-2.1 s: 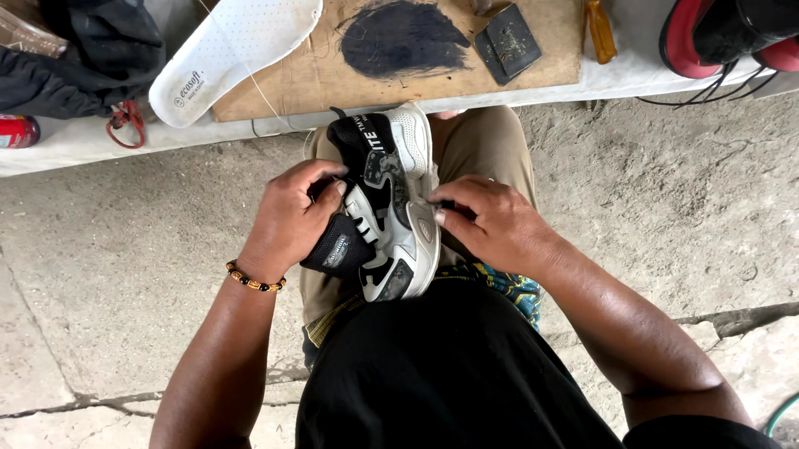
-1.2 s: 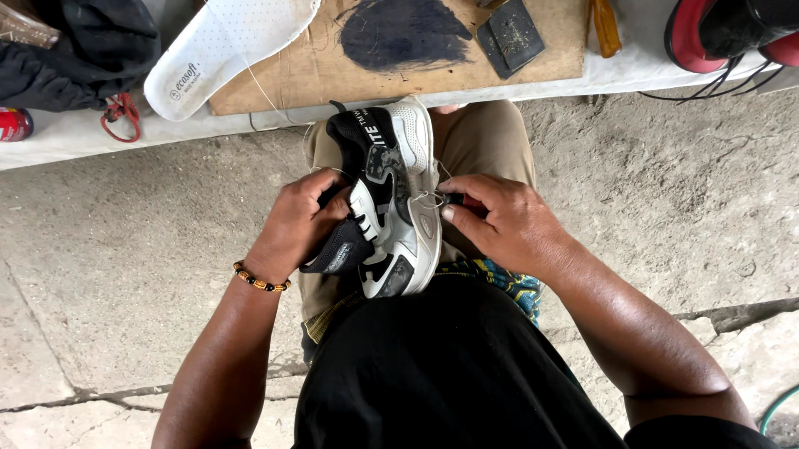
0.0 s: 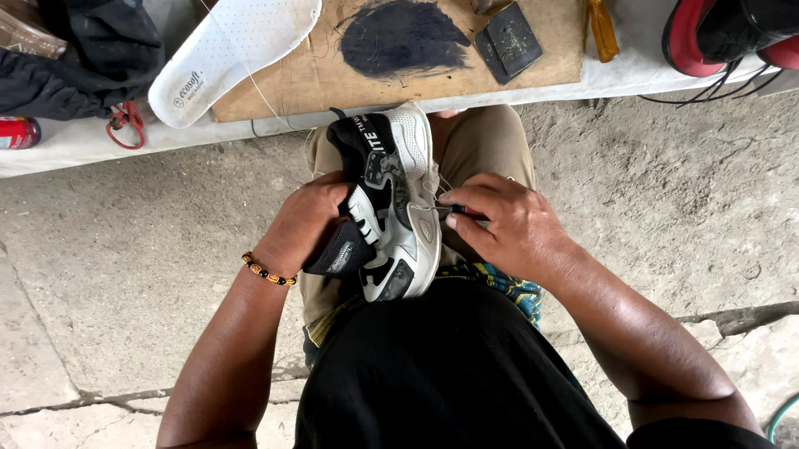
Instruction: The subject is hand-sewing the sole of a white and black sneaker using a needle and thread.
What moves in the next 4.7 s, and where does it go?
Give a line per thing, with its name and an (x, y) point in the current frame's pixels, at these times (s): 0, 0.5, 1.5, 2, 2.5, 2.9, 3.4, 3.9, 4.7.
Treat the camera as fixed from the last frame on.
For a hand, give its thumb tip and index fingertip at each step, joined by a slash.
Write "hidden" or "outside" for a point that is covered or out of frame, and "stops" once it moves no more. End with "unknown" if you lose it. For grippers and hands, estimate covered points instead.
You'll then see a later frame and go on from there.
white and black sneaker: (387, 206) (387, 206) (389, 209) (396, 221) (396, 221) (396, 221) (390, 206) stops
sewing awl with red and black handle: (458, 210) (455, 211) (535, 212) (552, 194) (569, 174) (496, 181) (688, 115) (483, 181) (471, 201)
white thread: (427, 205) (426, 207) (477, 182) (494, 159) (488, 171) (450, 151) (543, 141) (471, 135) (442, 203)
left hand: (349, 224)/(353, 210) (348, 221)/(359, 204) (426, 216)/(441, 186) (492, 170)/(501, 146) (456, 187)/(448, 189) (419, 130)/(425, 108) (347, 210)/(368, 171) (335, 173)/(333, 172) (331, 201)/(328, 198)
right hand: (449, 216)/(444, 199) (447, 219)/(442, 199) (514, 242)/(491, 193) (443, 203)/(434, 172) (513, 169)/(524, 163) (457, 188)/(453, 192) (712, 66)/(705, 73) (459, 185)/(452, 170) (462, 207)/(441, 196)

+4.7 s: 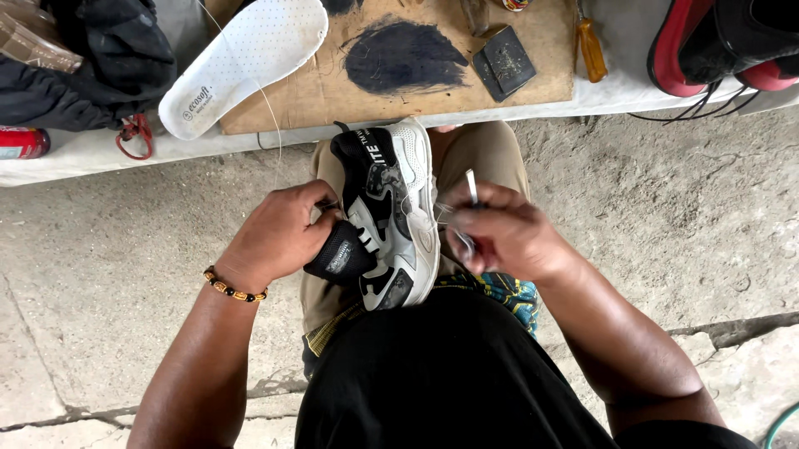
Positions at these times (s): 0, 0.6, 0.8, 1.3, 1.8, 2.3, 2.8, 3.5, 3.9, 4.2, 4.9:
sewing awl with red and black handle: (472, 212) (437, 227) (437, 226) (492, 195) (455, 199) (447, 233) (447, 232) (423, 226) (417, 224) (416, 225) (424, 223)
white thread: (443, 215) (331, 196) (328, 197) (450, 198) (440, 193) (442, 204) stops
left hand: (335, 212)/(333, 209) (312, 186)/(280, 211) (305, 191)/(273, 213) (362, 162)/(365, 161) (375, 221)/(386, 203) (373, 205)/(384, 202) (373, 204)/(385, 203) (383, 209)/(389, 213) (388, 206)/(391, 213) (388, 205)/(390, 218) (391, 194)/(394, 200)
right hand: (463, 218)/(442, 207) (406, 234)/(436, 220) (411, 234)/(437, 218) (480, 211)/(467, 198) (460, 204)/(443, 178) (438, 236)/(423, 216) (442, 233)/(424, 217) (441, 229)/(431, 229) (433, 233)/(430, 233) (427, 237)/(432, 232) (424, 238)/(433, 227)

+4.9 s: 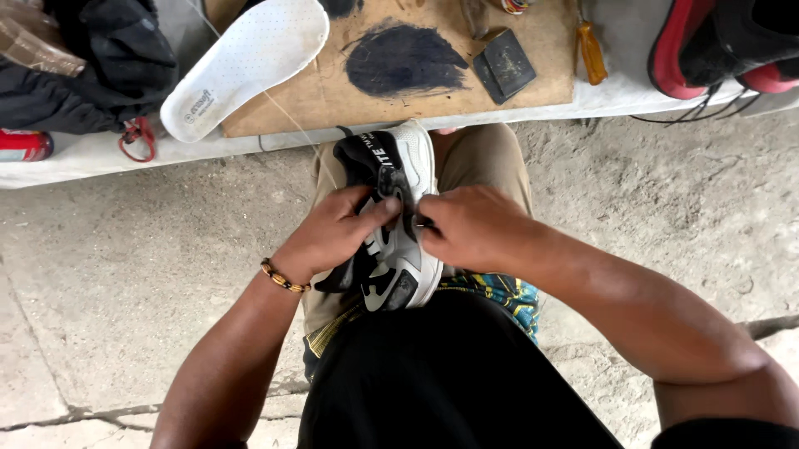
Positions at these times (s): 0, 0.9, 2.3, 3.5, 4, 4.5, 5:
white and black sneaker: (391, 218) (389, 220) (389, 234) (388, 228) stops
sewing awl with red and black handle: (423, 222) (430, 219) (430, 219) (437, 216) (435, 216) (432, 217) (447, 214)
white thread: (312, 146) (310, 157) (303, 176) (425, 210) (334, 196) (431, 188) (437, 198)
left hand: (390, 193)/(393, 199) (341, 196)/(343, 183) (366, 226)/(371, 192) (349, 203)/(335, 197) (303, 187)/(313, 195) (370, 228)/(375, 212) (390, 242)/(381, 231)
right hand: (423, 237)/(433, 226) (427, 229)/(422, 214) (422, 227)/(419, 213) (437, 226)/(436, 208) (432, 222)/(437, 213) (429, 223)/(434, 214) (427, 224)/(461, 216)

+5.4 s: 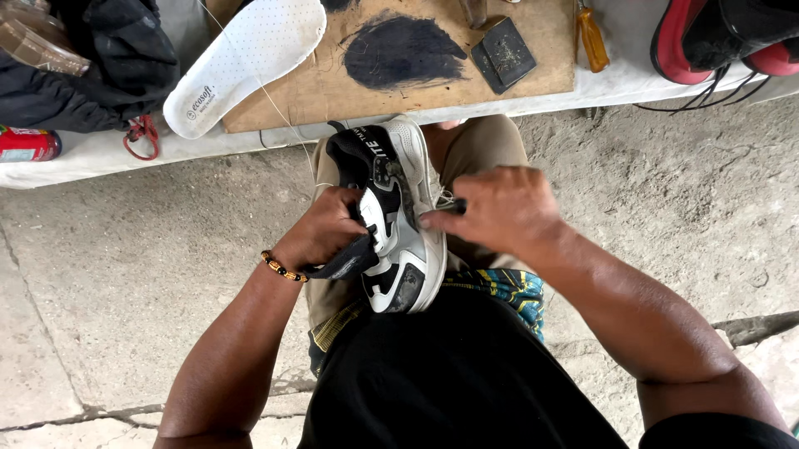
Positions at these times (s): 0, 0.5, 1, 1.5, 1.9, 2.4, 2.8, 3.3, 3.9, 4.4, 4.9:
sewing awl with red and black handle: (456, 205) (468, 200) (454, 204) (446, 206) (446, 207) (451, 210) (509, 206) (485, 224) (466, 191) (496, 175) (588, 194)
white thread: (443, 200) (444, 204) (427, 199) (428, 205) (428, 206) (432, 203) (459, 209) (452, 190) (438, 154) (435, 170) (476, 188)
left hand: (392, 235)/(380, 223) (388, 233)/(387, 209) (322, 172)/(301, 184) (323, 175)/(315, 166) (337, 178)/(328, 165) (365, 166)/(364, 158) (420, 192)/(427, 173) (440, 162)/(435, 167) (427, 156)/(422, 154) (399, 150)/(399, 148) (448, 193)/(443, 197)
right hand: (421, 222)/(470, 210) (473, 198)/(466, 220) (444, 208)/(438, 190) (449, 212)/(439, 199) (449, 211)/(441, 199) (453, 219)/(438, 204) (495, 210)/(484, 216) (469, 234)/(493, 231) (428, 196)/(440, 199) (454, 180)/(455, 178) (541, 224)/(529, 205)

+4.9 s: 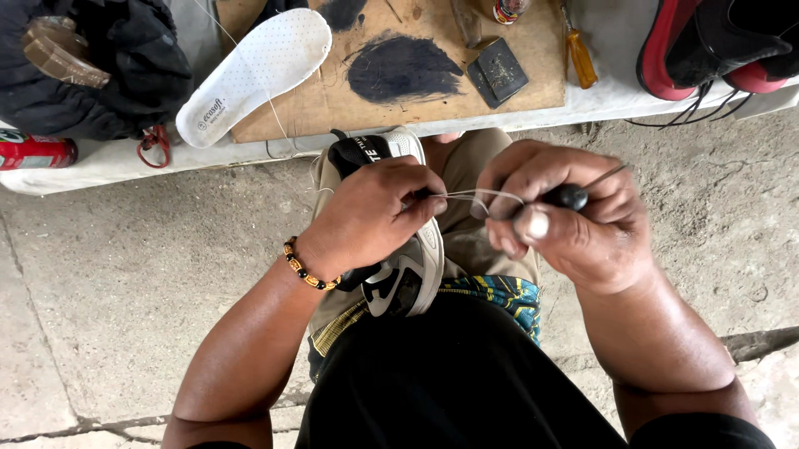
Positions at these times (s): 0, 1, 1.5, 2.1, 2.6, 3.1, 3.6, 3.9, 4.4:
sewing awl with red and black handle: (566, 197) (537, 166) (499, 183) (515, 178) (508, 174) (505, 176) (559, 152) (581, 131) (576, 129)
white thread: (468, 195) (460, 185) (468, 140) (457, 175) (454, 167) (453, 188) (475, 193) (480, 184) (482, 181)
left hand: (443, 201)/(438, 204) (437, 211)/(448, 180) (472, 153)/(477, 146) (403, 206)/(404, 202) (414, 205)/(392, 193) (403, 151)/(415, 104) (342, 187)/(347, 179) (359, 200)/(365, 180) (364, 225)/(375, 216)
right hand: (525, 224)/(513, 207) (500, 179)/(502, 159) (466, 192)/(464, 192) (481, 181)/(478, 187) (479, 176)/(474, 185) (475, 179)/(480, 189) (522, 150)/(521, 155) (547, 120)/(553, 133) (534, 123)/(537, 129)

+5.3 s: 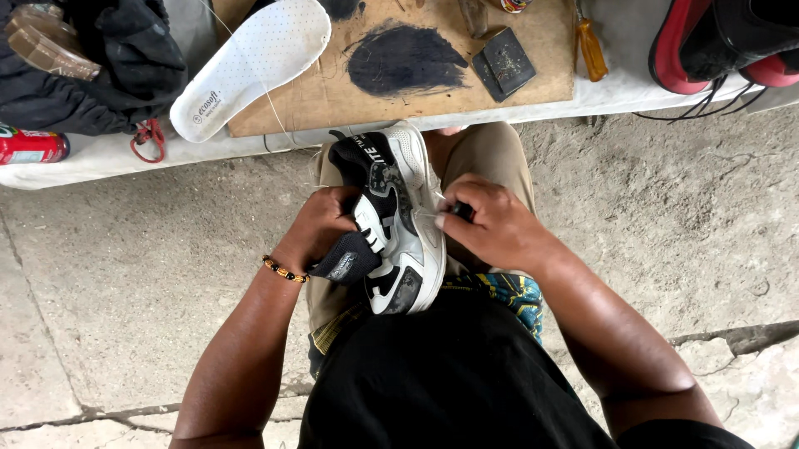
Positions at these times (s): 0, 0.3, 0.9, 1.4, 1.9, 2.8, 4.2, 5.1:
sewing awl with red and black handle: (459, 211) (495, 226) (488, 197) (501, 194) (465, 203) (525, 174) (541, 170) (544, 165)
white thread: (437, 206) (455, 235) (453, 213) (460, 229) (440, 193) (465, 196) (476, 200) (476, 189)
left hand: (359, 222)/(373, 210) (361, 217)/(375, 205) (354, 217)/(364, 207) (353, 208)/(358, 204) (357, 191)/(343, 201) (349, 188)/(352, 176) (443, 188)/(448, 186) (436, 181)/(445, 182)
right hand: (440, 215)/(443, 212) (474, 241)/(472, 247) (462, 206)/(457, 202) (477, 214)/(462, 196) (447, 212)/(436, 196) (492, 179)/(491, 164) (505, 182)/(498, 170) (506, 174)/(503, 160)

